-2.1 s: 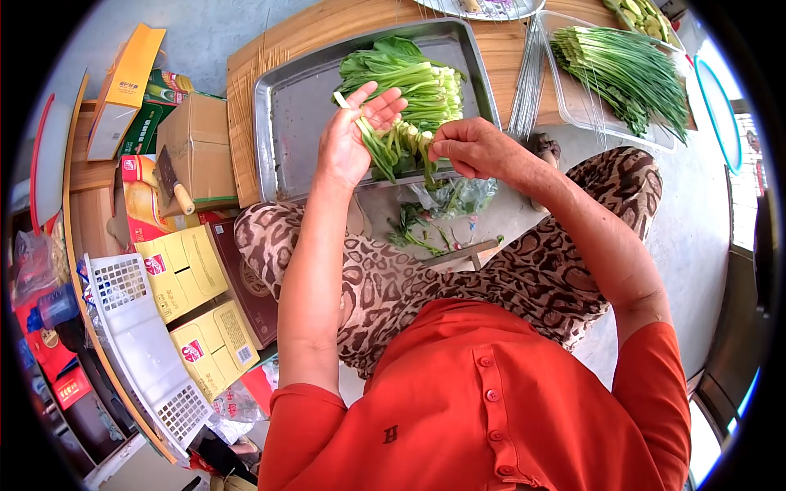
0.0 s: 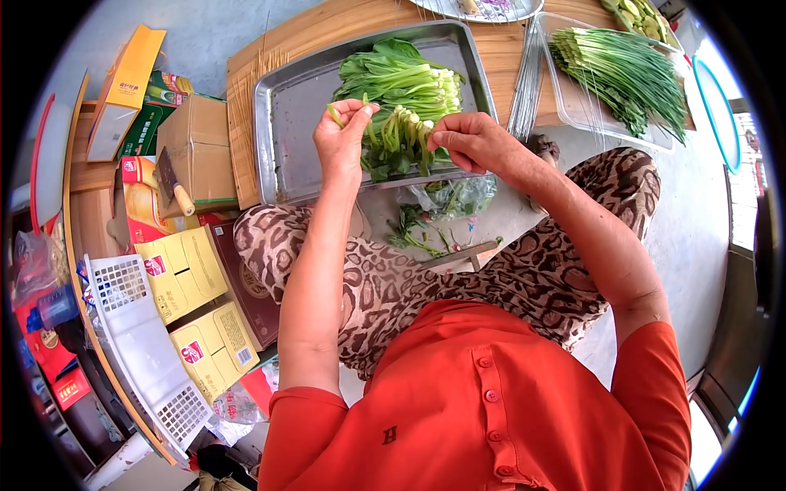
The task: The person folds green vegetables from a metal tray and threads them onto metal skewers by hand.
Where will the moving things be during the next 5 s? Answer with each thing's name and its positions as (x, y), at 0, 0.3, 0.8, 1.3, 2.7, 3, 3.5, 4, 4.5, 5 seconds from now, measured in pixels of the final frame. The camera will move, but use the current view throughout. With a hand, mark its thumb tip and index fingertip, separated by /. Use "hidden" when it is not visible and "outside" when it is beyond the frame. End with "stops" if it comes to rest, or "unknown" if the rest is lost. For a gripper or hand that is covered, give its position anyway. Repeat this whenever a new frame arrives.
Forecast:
metal skewer of leafy greens: (400, 137) (404, 133) (409, 130) (403, 137) (469, 37) (493, 25) (508, 24) (515, 26) (482, 39) (414, 110)
handful of bok choy leaves: hidden hidden hidden hidden hidden hidden (401, 123) (397, 118) (338, 124) (352, 132)
left hand: (370, 108)/(361, 103) (382, 112)/(380, 106) (358, 105)/(375, 103) (361, 108)/(387, 106) (375, 112)/(378, 106) (399, 120)/(401, 113) (430, 123)/(433, 102) (414, 107)/(411, 96) (316, 84)/(318, 82) (334, 94)/(337, 91)

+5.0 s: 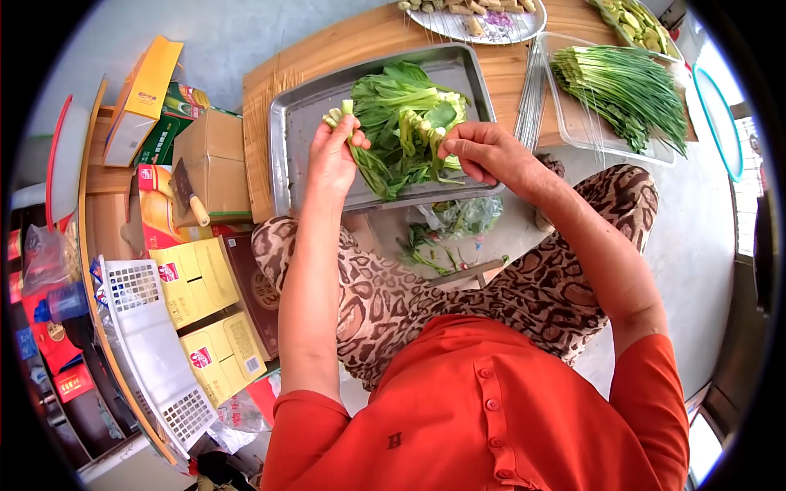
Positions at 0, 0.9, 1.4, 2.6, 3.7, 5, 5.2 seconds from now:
metal skewer of leafy greens: (421, 135) (415, 141) hidden (417, 130) (406, 147) (414, 138) (417, 133)
handful of bok choy leaves: (364, 153) (371, 153) (373, 154) (314, 139) (369, 145) (341, 131) (349, 143)
left hand: (347, 117)/(350, 115) (363, 118)/(372, 119) (363, 119)/(377, 118) (298, 123)/(299, 117) (370, 122)/(369, 121) (348, 115)/(346, 101) (338, 118)/(341, 101)

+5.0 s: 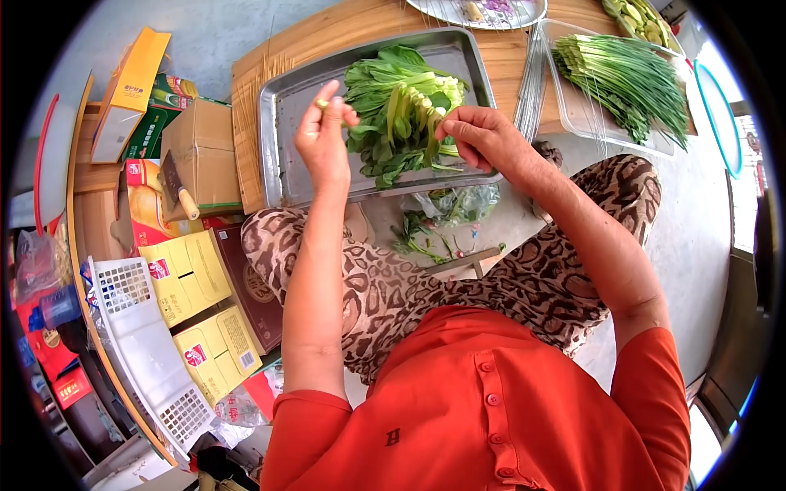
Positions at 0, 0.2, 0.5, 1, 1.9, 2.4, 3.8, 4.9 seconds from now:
metal skewer of leafy greens: (413, 123) (415, 118) (408, 127) (398, 132) (396, 131) (402, 133) (394, 144) (396, 150)
handful of bok choy leaves: (334, 117) (342, 129) (360, 126) (362, 119) (366, 121) (366, 130) hidden hidden
left hand: (341, 100)/(339, 85) (331, 102)/(334, 86) (355, 107)/(358, 92) (365, 108)/(357, 101) (367, 110)/(363, 104) (355, 106)/(359, 101) (378, 117)/(384, 104) (400, 135)/(397, 118)

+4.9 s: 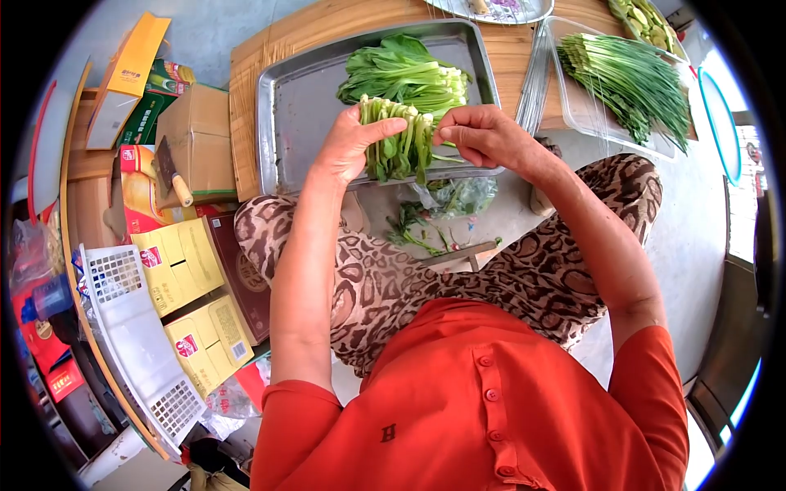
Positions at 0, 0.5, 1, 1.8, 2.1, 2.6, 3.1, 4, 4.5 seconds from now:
metal skewer of leafy greens: (398, 137) (400, 136) (401, 140) (382, 137) (366, 134) (426, 75) (668, 19) (595, 61) (595, 63)
left hand: (403, 121)/(400, 105) (407, 127)/(402, 104) (410, 127)/(407, 107) (369, 133)/(378, 113) (338, 129)/(345, 107) (363, 119)/(358, 91) (373, 118)/(376, 108) (398, 130)/(399, 120) (405, 138)/(407, 126)
right hand: (445, 132)/(441, 145) (444, 129)/(439, 143) (441, 132)/(437, 143) (424, 136)/(419, 152) (417, 143)/(411, 157) (517, 113)/(496, 119) (671, 52)/(663, 49) (605, 83)/(606, 81) (533, 124)/(541, 133)

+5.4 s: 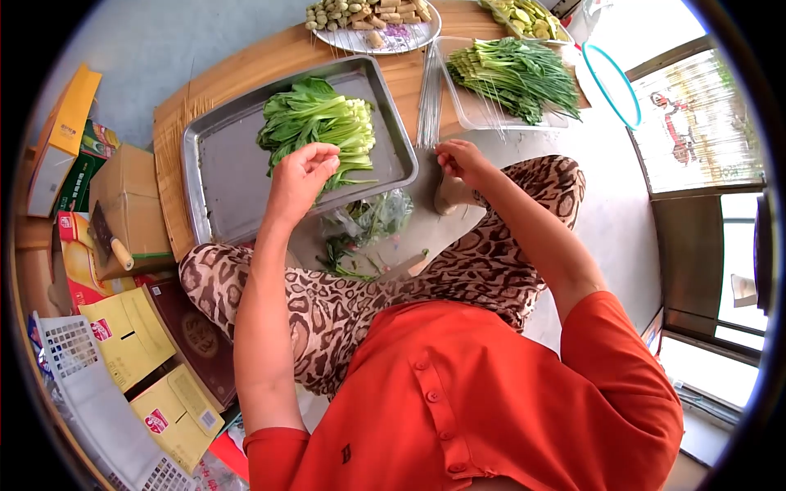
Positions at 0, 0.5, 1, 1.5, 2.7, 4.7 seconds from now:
thin metal skewer: (435, 123) (361, 194) (389, 158) (401, 114) hidden hidden
left hand: (335, 162)/(335, 153) (363, 166)/(374, 168) (376, 196)/(380, 207) (358, 170)/(365, 173) (334, 118)/(335, 104) (336, 115)/(328, 105)
right hand: (437, 148)/(438, 154) (376, 232)/(379, 241) (407, 142)/(393, 151) (409, 110)/(397, 123) unknown

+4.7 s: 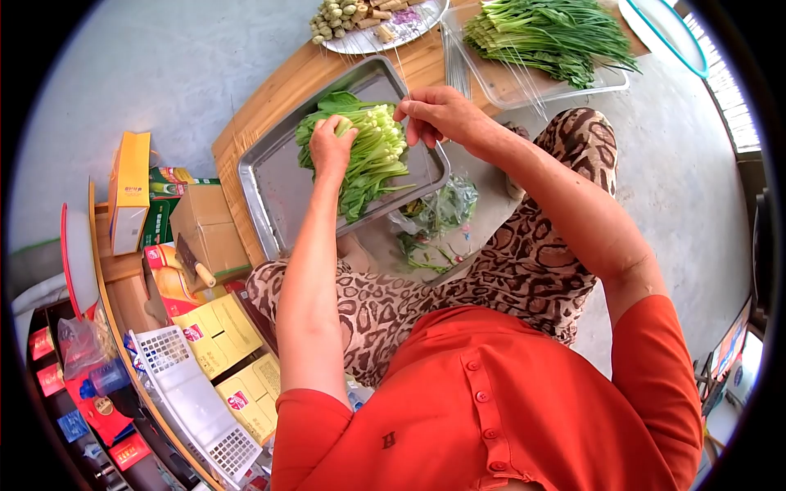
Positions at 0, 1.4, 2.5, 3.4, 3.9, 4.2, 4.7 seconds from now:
thin metal skewer: hidden (408, 116) (428, 158) (338, 178) (275, 196) (281, 181) (287, 177)
handful of bok choy leaves: (334, 128) (334, 134) (276, 232) (276, 238) (291, 224) (306, 233) (309, 234)
left hand: (355, 131)/(345, 123) (350, 135)/(340, 127) (254, 212)/(257, 210) (265, 224)/(262, 218) (276, 209)/(278, 210) (291, 209)/(295, 208) (298, 215)/(299, 208)

